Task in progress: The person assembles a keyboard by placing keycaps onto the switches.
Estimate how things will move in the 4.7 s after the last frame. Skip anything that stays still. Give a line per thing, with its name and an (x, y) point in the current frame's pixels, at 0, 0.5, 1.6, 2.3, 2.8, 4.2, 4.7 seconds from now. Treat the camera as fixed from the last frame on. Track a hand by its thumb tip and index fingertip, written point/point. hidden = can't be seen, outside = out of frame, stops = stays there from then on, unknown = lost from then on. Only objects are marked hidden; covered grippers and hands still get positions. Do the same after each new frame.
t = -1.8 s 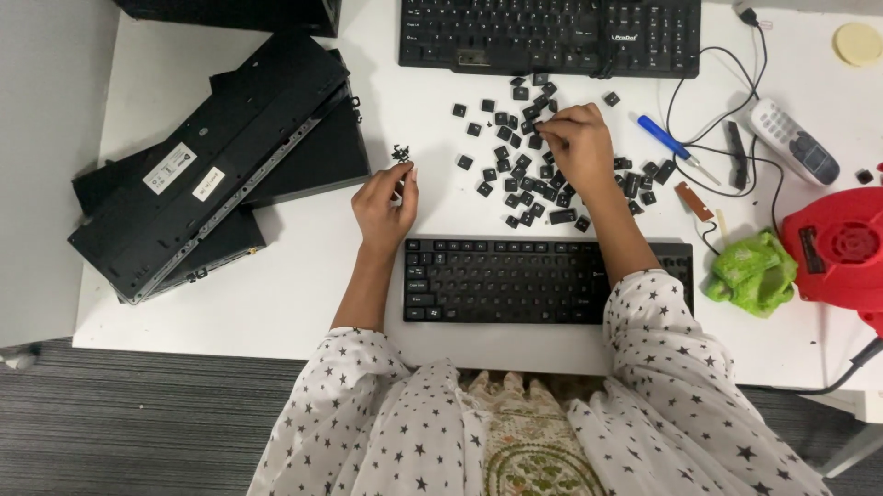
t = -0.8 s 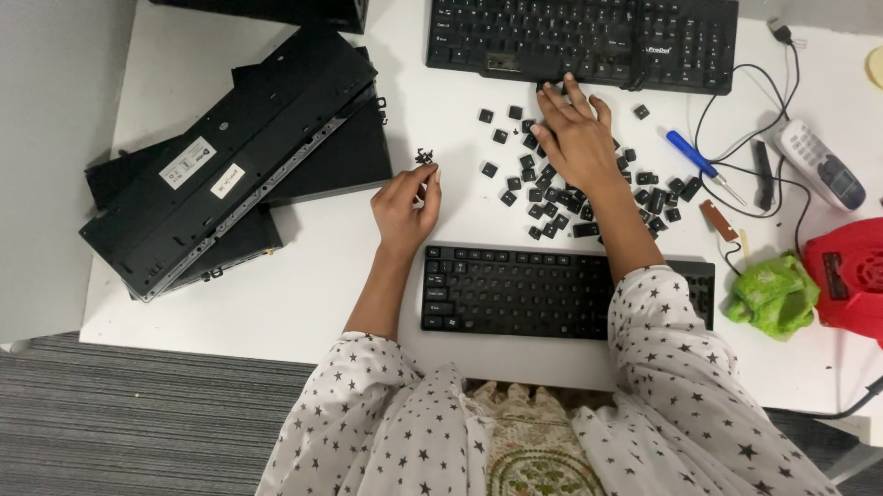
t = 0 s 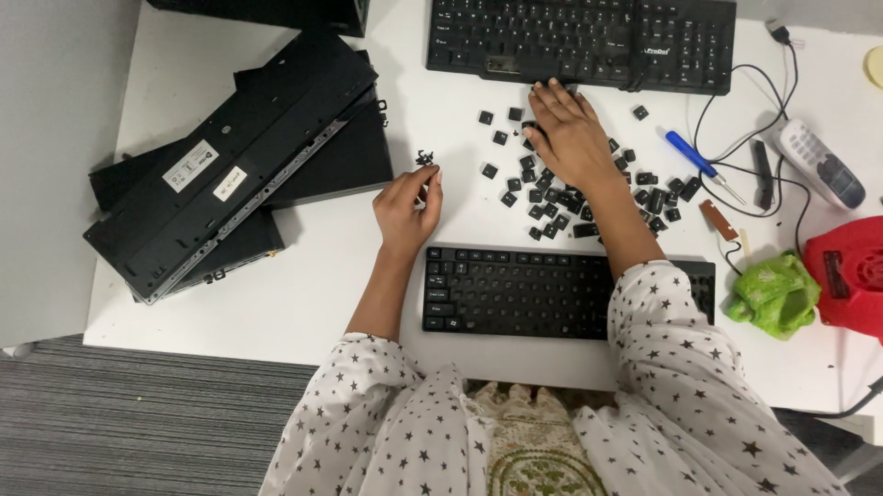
left hand: (437, 173)/(435, 169) (438, 174)/(436, 170) (432, 176)/(433, 171) (430, 175)/(429, 170) (425, 174)/(426, 170) stops
right hand: (529, 126)/(535, 94) (561, 126)/(566, 88) (692, 210)/(707, 183) (623, 200)/(639, 165) (669, 224)/(696, 187) (528, 266)/(543, 231) (545, 259)/(561, 220)

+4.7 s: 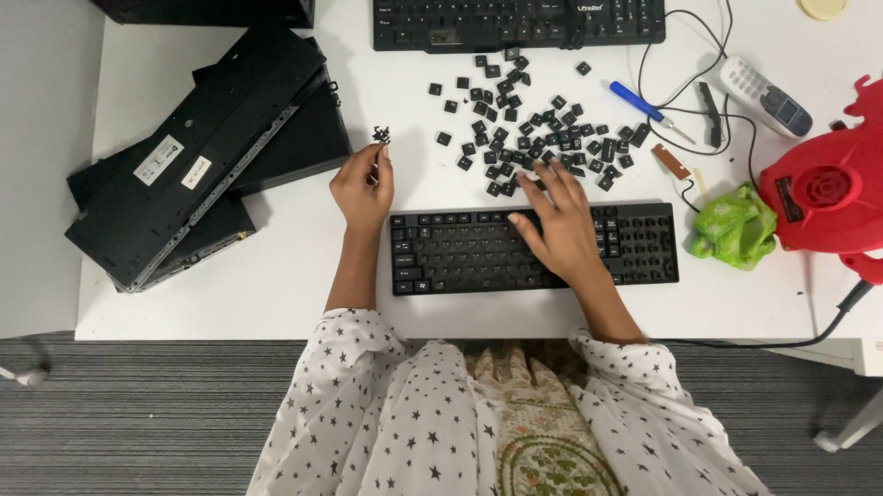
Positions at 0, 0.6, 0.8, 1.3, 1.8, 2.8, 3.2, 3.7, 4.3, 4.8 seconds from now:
left hand: (383, 149)/(381, 145) (383, 148)/(382, 143) (382, 148)/(382, 143) (381, 148)/(381, 144) (382, 147)/(380, 144) (382, 146)/(380, 142) (376, 144)/(374, 140) (373, 141)/(372, 137) (370, 139)/(368, 138) (363, 144)/(361, 144)
right hand: (510, 216)/(520, 177) (579, 196)/(585, 163) (586, 201)/(582, 164) (579, 205)/(575, 168) (474, 275)/(469, 233) (547, 248)/(561, 220) (552, 243)/(556, 218) (550, 245)/(557, 217) (549, 244)/(554, 216) (585, 191)/(584, 172)

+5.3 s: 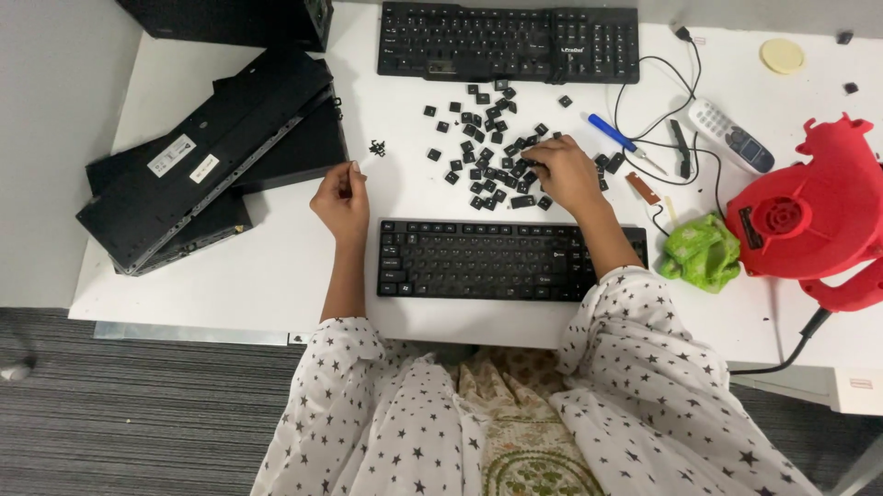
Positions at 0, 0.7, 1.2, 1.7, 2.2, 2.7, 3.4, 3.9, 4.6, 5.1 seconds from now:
black square keycap: hidden hidden hidden (557, 204) (544, 208) (493, 246) (480, 270) (486, 271) (481, 268) (470, 265)
left hand: (354, 165)/(355, 164) (353, 164)/(353, 161) (352, 166)/(353, 164) (350, 166)/(352, 164) (350, 166)/(352, 165) (425, 243)/(431, 237) (474, 269)/(484, 260) (475, 270)/(488, 269) (471, 270)/(477, 261) (460, 267)/(467, 258)
right hand: (537, 171)/(525, 156) (590, 190)/(586, 178) (567, 204)/(564, 195) (543, 206)/(548, 197) (544, 201)/(537, 197) (494, 250)/(493, 236) (518, 261)/(510, 248) (493, 283)/(500, 270) (488, 245)/(495, 232) (465, 185)/(450, 175)

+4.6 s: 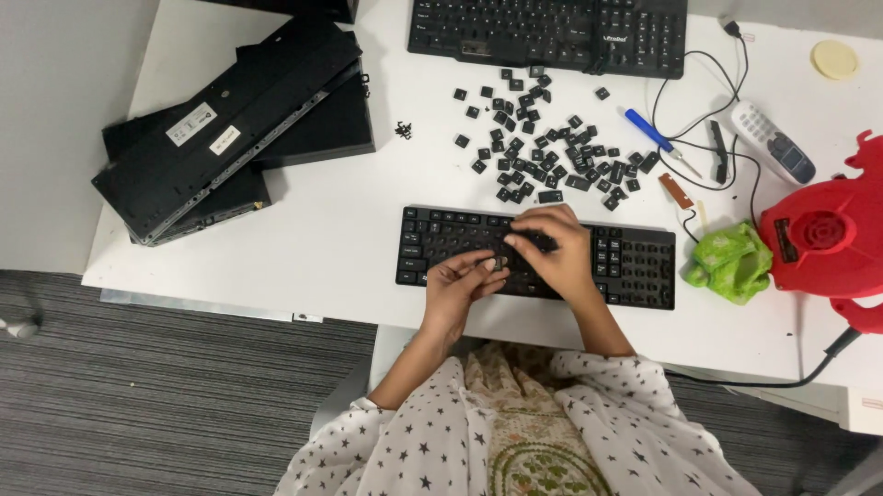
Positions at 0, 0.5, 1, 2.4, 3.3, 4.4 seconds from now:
black square keycap: (498, 262) (487, 258) (478, 269) (482, 285) hidden (460, 289)
black square keycap: (479, 165) (480, 165) (488, 257) (490, 265) (498, 263) (481, 269)
black square keycap: (516, 196) (516, 196) (516, 196) (521, 203) (505, 255) (477, 253)
left hand: (488, 262)/(494, 254) (476, 259)/(484, 249) (476, 261)/(482, 252) (479, 261)/(487, 253) (478, 252)/(501, 245) (464, 254)/(480, 234)
right hand: (508, 239)/(516, 225) (487, 174)/(473, 162) (501, 264)/(497, 252) (527, 210)/(516, 201) (485, 311)/(484, 299) (682, 214)/(689, 204)

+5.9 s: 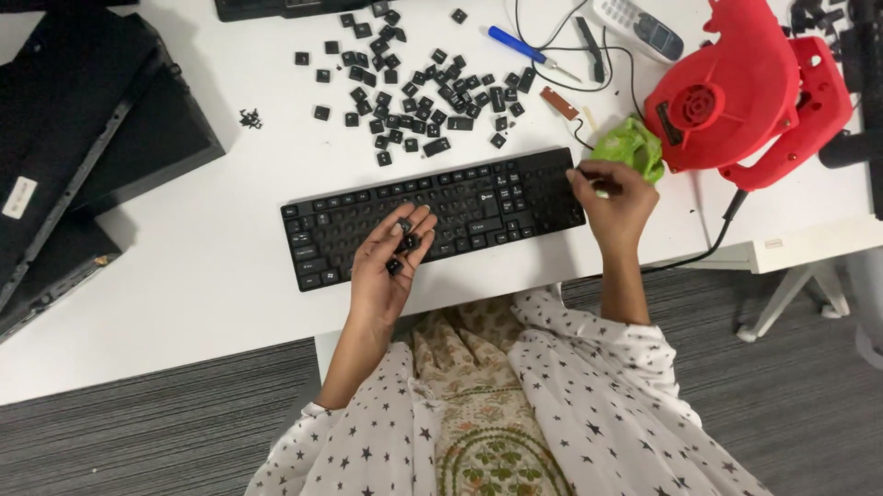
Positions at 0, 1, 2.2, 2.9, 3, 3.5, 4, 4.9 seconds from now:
black square keycap: (395, 266) (433, 256) (433, 258) (431, 258) (431, 257) (424, 252) (421, 250) (428, 254)
black square keycap: (408, 242) (453, 244) (453, 245) (451, 245) (451, 244) (445, 237) (441, 234) (448, 238)
black square keycap: (404, 226) (454, 229) (454, 230) (454, 230) (454, 229) (444, 226) (440, 223) (448, 227)
black square keycap: (581, 174) (551, 212) (540, 203) (539, 205) (539, 205) (535, 204) hidden hidden
black square keycap: hidden hidden hidden hidden hidden hidden (471, 109) (550, 208)
left hand: (396, 225)/(410, 205) (447, 226)/(468, 212) (449, 227)/(470, 214) (448, 228)/(470, 214) (447, 227)/(469, 213) (438, 219)/(461, 201) (431, 213)/(455, 201) (439, 215)/(461, 202)
right hand: (570, 174)/(582, 165) (549, 217)/(553, 203) (547, 214)/(548, 196) (548, 210)/(537, 202) (547, 208)/(538, 203) (535, 192)/(530, 182) (476, 117)/(471, 107) (556, 216)/(551, 197)

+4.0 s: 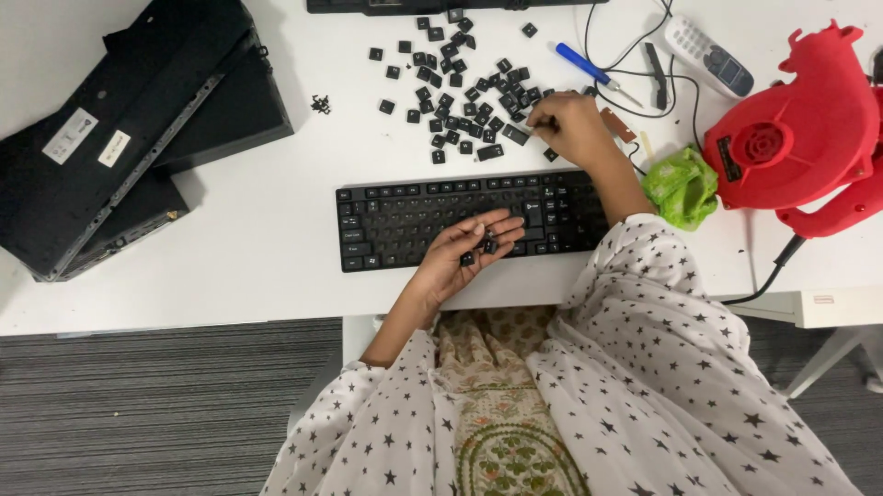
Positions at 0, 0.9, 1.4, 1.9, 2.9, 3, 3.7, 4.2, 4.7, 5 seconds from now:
black square keycap: (531, 125) (604, 233) (598, 235) (606, 236) (606, 235) (604, 235) (580, 237) stops
black square keycap: hidden hidden hidden hidden hidden hidden hidden (537, 113) (592, 122) (545, 125)
right hand: (534, 134)/(531, 123) (606, 241)/(603, 221) (598, 241)/(603, 225) (605, 241)/(605, 223) (624, 249)/(604, 233) (621, 254)/(602, 237) (602, 184)/(591, 172) (541, 123)/(535, 105) (589, 127)/(588, 116) (550, 128)/(544, 117)

